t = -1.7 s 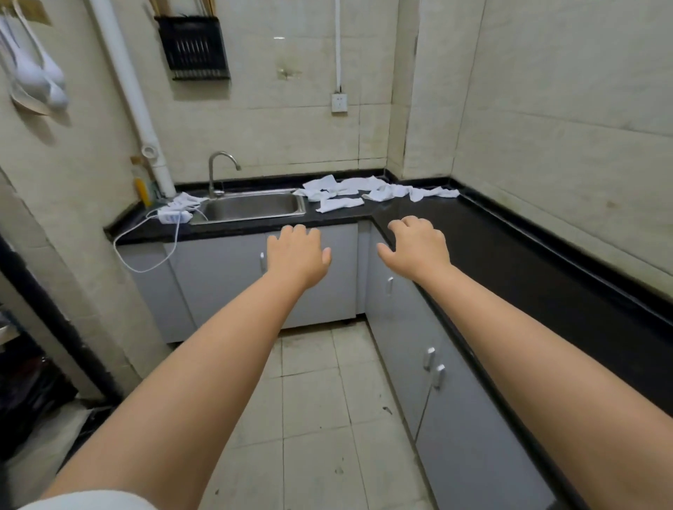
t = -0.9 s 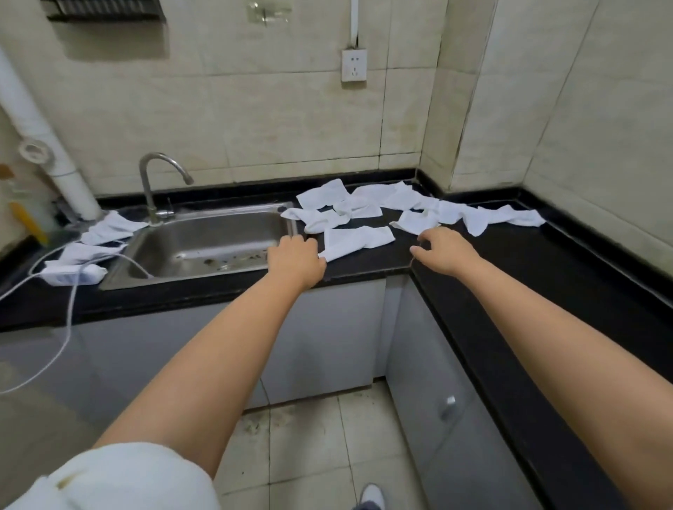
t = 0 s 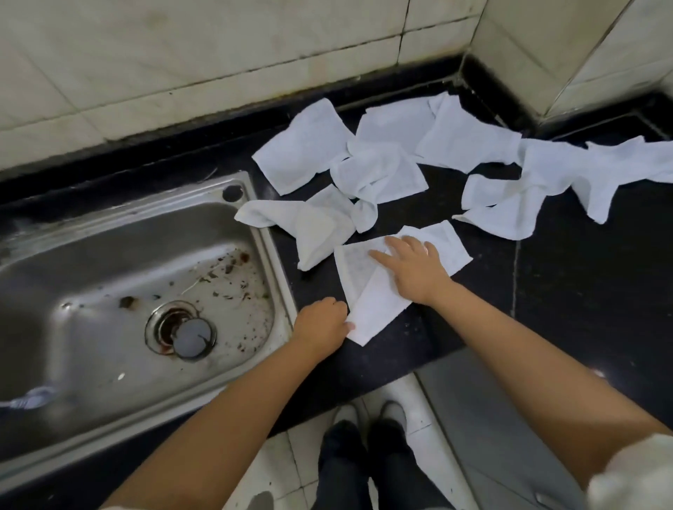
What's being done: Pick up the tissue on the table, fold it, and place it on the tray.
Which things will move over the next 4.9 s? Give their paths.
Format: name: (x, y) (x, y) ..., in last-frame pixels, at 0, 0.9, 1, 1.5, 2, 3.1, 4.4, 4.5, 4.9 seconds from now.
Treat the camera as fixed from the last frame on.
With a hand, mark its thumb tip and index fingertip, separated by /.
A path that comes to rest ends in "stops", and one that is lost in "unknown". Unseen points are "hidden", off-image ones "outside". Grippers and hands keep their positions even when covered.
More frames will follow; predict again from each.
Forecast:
white tissue: (397, 276) outside outside outside outside outside outside outside outside
left hand: (352, 317)/(338, 316) outside outside (663, 401)/outside outside outside (646, 340)/(636, 312) (640, 331)/(613, 307) (615, 329)/(594, 304)
right hand: (399, 272)/(372, 249) outside outside outside outside outside outside (662, 404)/(668, 389) outside/(670, 386)

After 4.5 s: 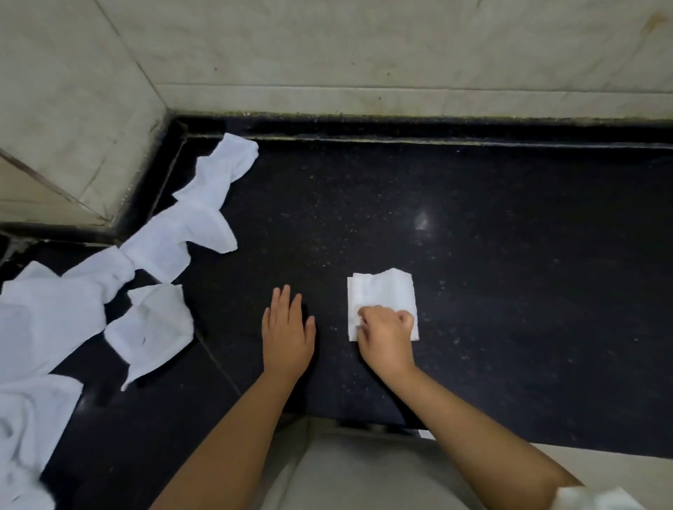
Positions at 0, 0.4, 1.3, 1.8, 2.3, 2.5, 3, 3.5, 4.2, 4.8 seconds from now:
white tissue: (383, 301) (380, 301) (386, 303) outside outside outside outside outside outside hidden
left hand: (311, 312)/(297, 298) (301, 327)/(288, 307) (370, 349)/(371, 338) outside outside outside outside outside outside unknown
right hand: (368, 333)/(360, 324) (365, 324)/(357, 322) (421, 333)/(414, 337) outside outside outside unknown

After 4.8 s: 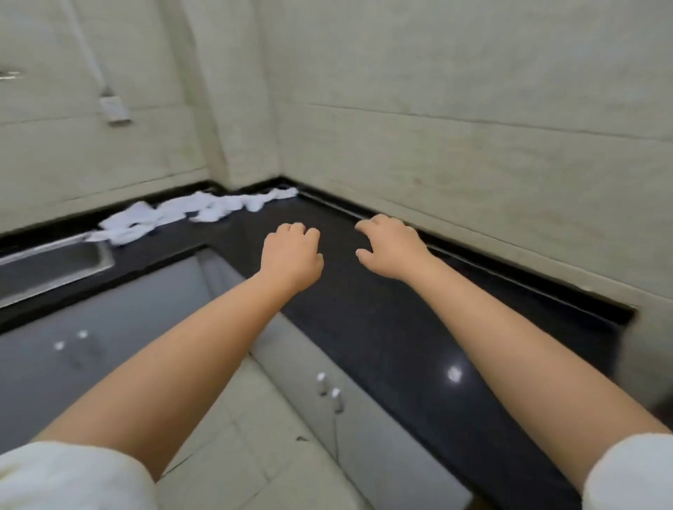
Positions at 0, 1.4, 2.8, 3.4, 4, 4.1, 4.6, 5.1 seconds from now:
white tissue: (119, 236) (119, 236) (203, 194) (274, 240) (285, 258) (287, 260) (286, 261) (295, 226)
left hand: (318, 250)/(311, 235) (97, 230)/(97, 231) (200, 177)/(198, 181) (251, 240)/(248, 242) (282, 234)/(283, 238) (283, 236)/(285, 239) (282, 240)/(288, 242) (268, 219)/(269, 219)
right hand: (356, 246)/(356, 222) (140, 217)/(146, 218) (219, 180)/(214, 179) (273, 258)/(276, 262) (310, 256)/(310, 259) (314, 257)/(314, 260) (313, 259)/(312, 260) (305, 245)/(304, 240)

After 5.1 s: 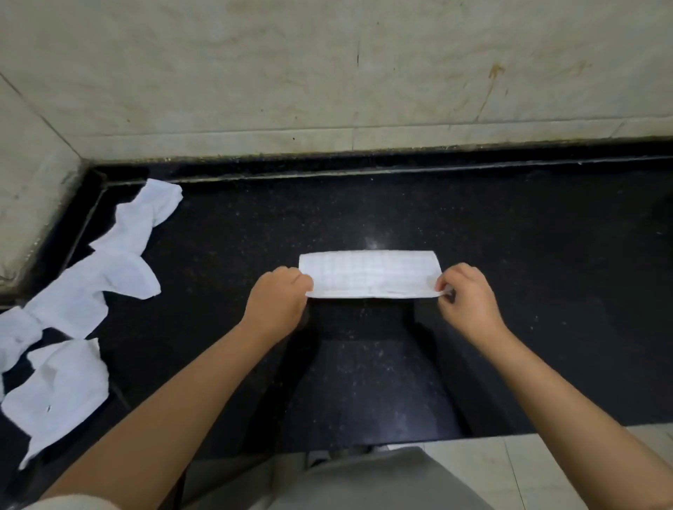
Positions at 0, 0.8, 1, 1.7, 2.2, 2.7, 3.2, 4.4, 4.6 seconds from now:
white tissue: (370, 274) (369, 329) (367, 330) (333, 327) (325, 330) (326, 330) (415, 344) outside outside
left hand: (292, 301)/(298, 300) (331, 338)/(315, 306) (330, 338)/(316, 306) (266, 338)/(252, 315) (251, 351)/(243, 327) (321, 382)/(322, 370) (379, 354)/(386, 352) outside outside
right hand: (453, 301)/(441, 294) (435, 346)/(437, 348) (430, 344)/(438, 334) (320, 343)/(324, 340) (313, 384)/(306, 372) (372, 390)/(354, 369) (449, 366)/(434, 357) outside outside

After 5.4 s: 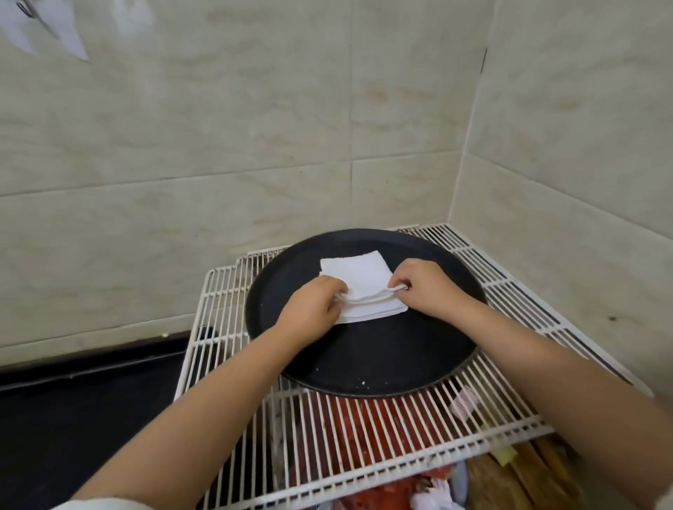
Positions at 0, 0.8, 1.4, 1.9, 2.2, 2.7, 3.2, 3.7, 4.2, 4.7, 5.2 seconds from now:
white tissue: (361, 280) (359, 302) (201, 406) hidden hidden hidden hidden hidden hidden hidden hidden
left hand: (336, 299)/(345, 286) (327, 317)/(323, 288) outside unknown
right hand: (400, 287)/(390, 287) (380, 308)/(377, 286) outside unknown

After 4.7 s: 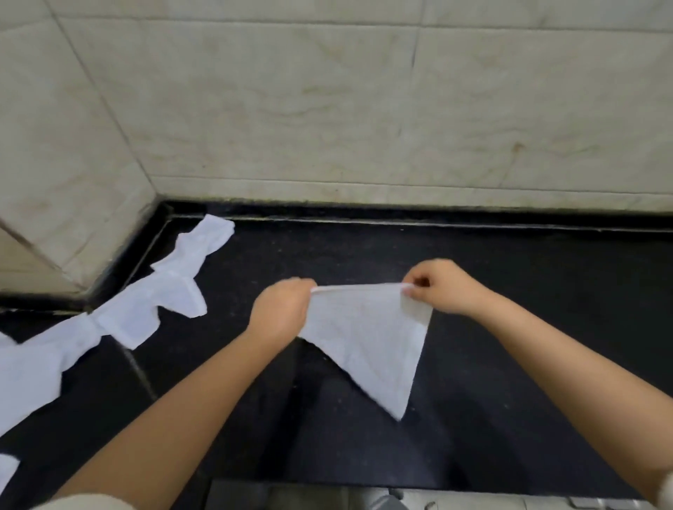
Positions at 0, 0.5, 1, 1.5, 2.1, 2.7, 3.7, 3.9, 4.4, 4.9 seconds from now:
white tissue: (373, 334) (396, 325) (403, 389) (402, 387) (404, 312) (400, 363) (368, 356) stops
left hand: (308, 290)/(310, 297) (339, 344)/(349, 340) (349, 357)/(346, 359) (350, 341)/(350, 333) (345, 305)/(342, 306) (359, 363)/(354, 340) (304, 370)/(292, 349) (291, 383)/(284, 361) (297, 389)/(292, 363) (357, 417)/(356, 392)
right hand: (402, 287)/(399, 291) (469, 352)/(463, 352) (465, 366)/(453, 366) (463, 355)/(453, 350) (474, 318)/(468, 314) (467, 375)/(478, 374) (356, 378)/(353, 372) (354, 399)/(348, 388) (347, 406)/(343, 383) (398, 384)/(387, 377)

